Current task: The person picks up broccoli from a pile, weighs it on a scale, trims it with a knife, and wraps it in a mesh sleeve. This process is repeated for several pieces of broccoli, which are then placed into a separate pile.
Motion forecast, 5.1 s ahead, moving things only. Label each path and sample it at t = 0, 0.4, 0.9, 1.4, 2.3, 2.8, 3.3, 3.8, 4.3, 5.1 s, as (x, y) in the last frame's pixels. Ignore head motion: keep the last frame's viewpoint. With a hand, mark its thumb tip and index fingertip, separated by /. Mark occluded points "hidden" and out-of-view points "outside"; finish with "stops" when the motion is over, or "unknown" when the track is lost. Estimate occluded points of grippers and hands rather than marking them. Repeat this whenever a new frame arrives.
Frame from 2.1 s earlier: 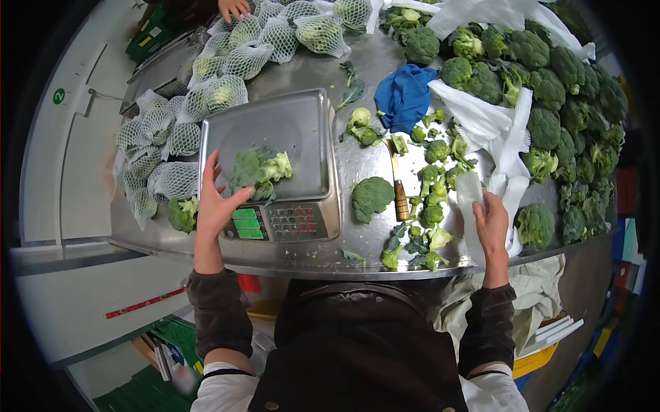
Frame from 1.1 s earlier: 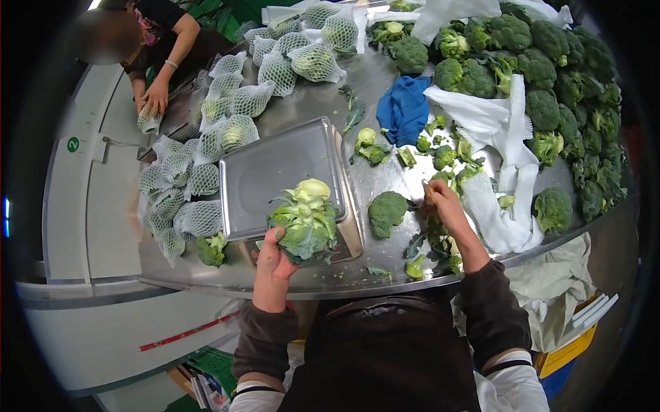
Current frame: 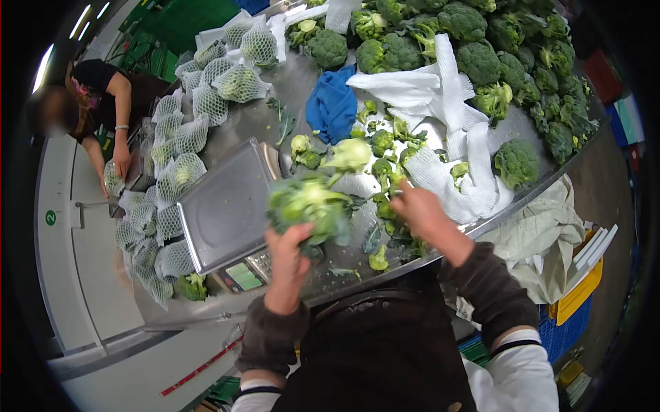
leafy broccoli head: (307, 209) (281, 208) (283, 211) (303, 221) (321, 224) (328, 221) (348, 238) (354, 258) (251, 258) (229, 225)
small broccoli head: (335, 211) (335, 211) (335, 211) (335, 211) (335, 211) (335, 211) (335, 211) (335, 211) (335, 211) (245, 206)
wooden-handled curved knife: (397, 192) (357, 193) (363, 180) (369, 218) (376, 214) (419, 194) (369, 192) (368, 168) (356, 174) (336, 184)
left hand: (307, 225)/(302, 198) (276, 233)/(272, 194) (295, 240)/(258, 187) (322, 249)/(283, 195) (313, 216)/(322, 210) (319, 215)/(330, 215) (340, 231)/(348, 226) (350, 265)/(354, 235) (248, 270)/(234, 237) (236, 236)/(215, 210)
right hand: (388, 207)/(397, 197) (353, 210)/(359, 199) (372, 200)/(382, 188) (382, 230)/(395, 221) (398, 221)/(405, 206) (411, 207)/(420, 205) (362, 206)/(357, 186) (352, 188)/(355, 184) (350, 212)/(327, 181) (255, 230)/(247, 187)

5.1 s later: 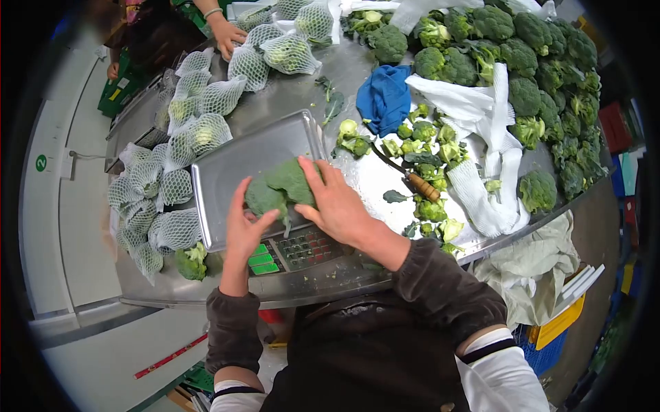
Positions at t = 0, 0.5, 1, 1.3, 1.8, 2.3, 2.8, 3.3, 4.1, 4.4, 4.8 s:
leafy broccoli head: (265, 199) (257, 185) (255, 185) (255, 185) (255, 185) (255, 185) (255, 185) (255, 185) (249, 230) (235, 201) (231, 180)
small broccoli head: (293, 180) (287, 172) (288, 177) (288, 177) (288, 177) (288, 177) (288, 177) (288, 177) (294, 220) (281, 183) (272, 160)
white foam mesh sleeve: (476, 198) (476, 198) (469, 195) (449, 209) (400, 269) (389, 274) (324, 223) (289, 260) (263, 223) (251, 192) (248, 176)
left hand: (274, 213)/(251, 179) (267, 205)/(235, 179) (274, 226)/(246, 206) (421, 220)/(414, 195) (362, 217)/(385, 205) (337, 241)/(321, 215) (277, 244)/(278, 244) (281, 270)/(285, 250) (223, 208)/(241, 204) (234, 214)/(243, 197) (239, 233)/(259, 235)
right hand: (304, 208)/(308, 158) (292, 209)/(297, 159) (474, 193)/(486, 172) (455, 200)/(451, 181) (399, 188)/(392, 183) (335, 239)/(332, 237) (345, 211)/(328, 211) (319, 224)/(300, 223) (287, 177)/(289, 188) (302, 178)/(284, 180) (308, 175)/(303, 209)

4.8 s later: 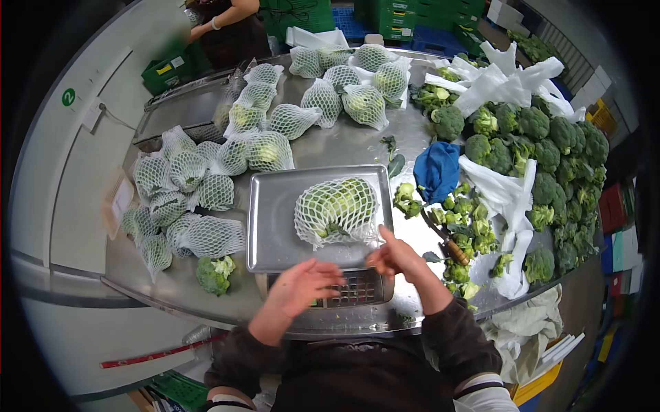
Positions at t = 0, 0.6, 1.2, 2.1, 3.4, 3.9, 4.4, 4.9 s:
leafy broccoli head: (318, 210) (255, 171) hidden hidden hidden hidden hidden hidden
small broccoli head: (354, 203) (277, 146) hidden hidden hidden hidden hidden hidden
wooden-handled curved knife: (448, 241) (448, 241) (448, 241) (448, 241) (441, 228) (435, 270) (445, 275) (468, 257)
white foam mesh sleeve: (336, 211) (265, 162) (171, 104) hidden hidden hidden hidden hidden
round broccoli head: (538, 264) (538, 264) (538, 264) (546, 267) (353, 238) (357, 235) (417, 258) (408, 245)
left hand: (312, 263)/(332, 269) (255, 189)/(240, 171) (163, 120)/(155, 115) (316, 228)/(310, 201) (332, 247)/(291, 206) (356, 251)/(330, 213) (418, 268)/(398, 232) (404, 267)/(383, 216)
right hand: (385, 225)/(371, 254) (319, 162)/(317, 147) (387, 206)/(383, 202) (543, 275)/(558, 260) (450, 238)/(448, 233) (447, 286)/(445, 266) (455, 290)/(459, 278) (470, 271)/(467, 266)

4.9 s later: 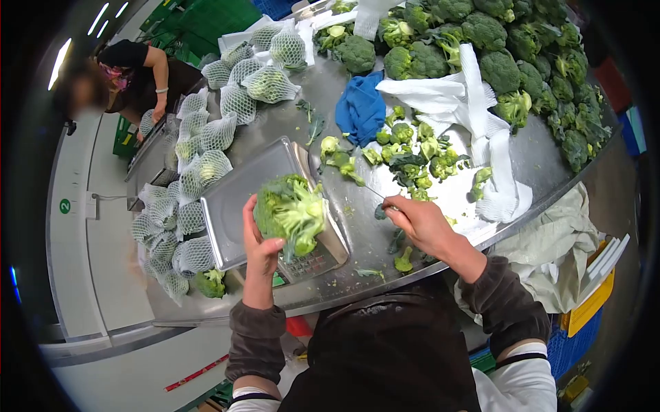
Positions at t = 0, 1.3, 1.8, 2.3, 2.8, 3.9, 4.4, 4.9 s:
wooden-handled curved knife: (382, 198) (391, 232) (388, 190) (383, 156) (358, 203) (369, 207) stops
round broccoli head: (290, 212) (312, 216) (346, 192) (291, 174) (294, 232) (253, 206) stops
white foam mesh sleeve: (505, 192) (505, 192) (505, 192) (505, 192) (505, 192) (505, 192) (506, 201) (402, 236)
left hand: (281, 237)/(261, 194) (313, 237)/(286, 192) (354, 225)/(339, 173) (284, 190)/(260, 160) (257, 235)/(287, 219) (262, 222)/(229, 194) (402, 232)/(388, 188) (377, 220)/(383, 214)
right hand: (391, 215)/(390, 208) (393, 232)/(398, 236) (375, 207)/(408, 200) (390, 163)/(415, 166) (370, 207)/(385, 208) (479, 188)/(488, 166) (500, 179)/(507, 167) (395, 181)/(394, 167)

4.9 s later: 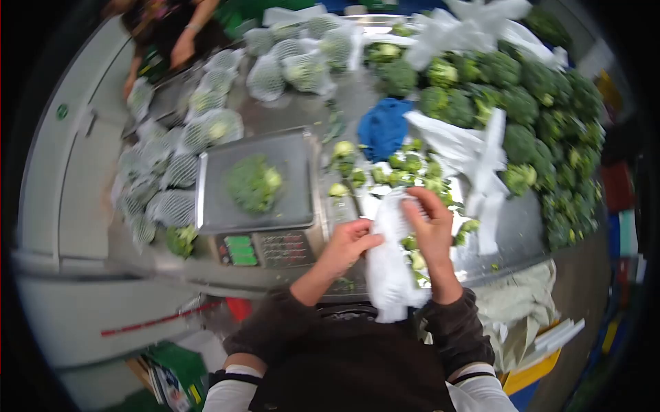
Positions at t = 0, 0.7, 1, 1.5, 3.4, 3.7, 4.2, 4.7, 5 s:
round broccoli head: (254, 183) (254, 183) (254, 183) (254, 183) (141, 91) (151, 95) (146, 98) stops
white foam mesh sleeve: (392, 255) (310, 244) (276, 270) (228, 215) (140, 91) (152, 95) (146, 98) stops
left hand: (377, 234)/(382, 231) (249, 217)/(256, 219) (279, 271)/(294, 272) (215, 206)/(232, 194) (147, 106)/(143, 100) (142, 115)/(137, 109) (131, 122)/(135, 119) (231, 136)/(232, 128) (404, 194)/(405, 160)
right hand: (405, 206)/(408, 193) (315, 230)/(299, 233) (281, 213)/(271, 226) (247, 186)/(247, 175) (257, 154)/(261, 140) (280, 168)/(283, 154) (470, 164)/(485, 157) (520, 184)/(532, 187) (526, 204)/(543, 200)

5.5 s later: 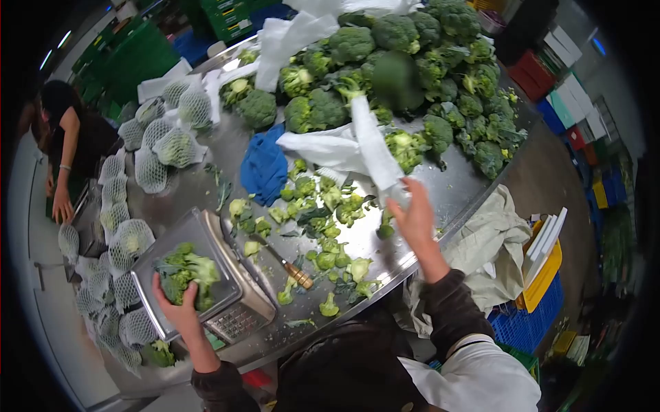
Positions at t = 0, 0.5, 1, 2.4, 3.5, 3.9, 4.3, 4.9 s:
pale-stalked broccoli head: (188, 275) (170, 277) (170, 277) (170, 277) (233, 325) (206, 310) (163, 274) (63, 239)
white foam mesh sleeve: (397, 196) (401, 197) (362, 254) (200, 350) (227, 331) (202, 315) (159, 283) (62, 239)
left hand: (193, 285)/(162, 270) (227, 292)/(200, 275) (315, 273)/(323, 263) (197, 349)/(198, 333) (192, 324)/(204, 308) (172, 313)/(180, 294) (149, 316)/(133, 293) (70, 246)/(62, 246)
right hand: (387, 206)/(401, 183) (411, 200)/(415, 180) (372, 252)/(364, 241) (196, 297)/(199, 310) (231, 284)/(225, 297) (212, 271)/(204, 269) (159, 279)/(162, 253) (195, 262)/(195, 256)

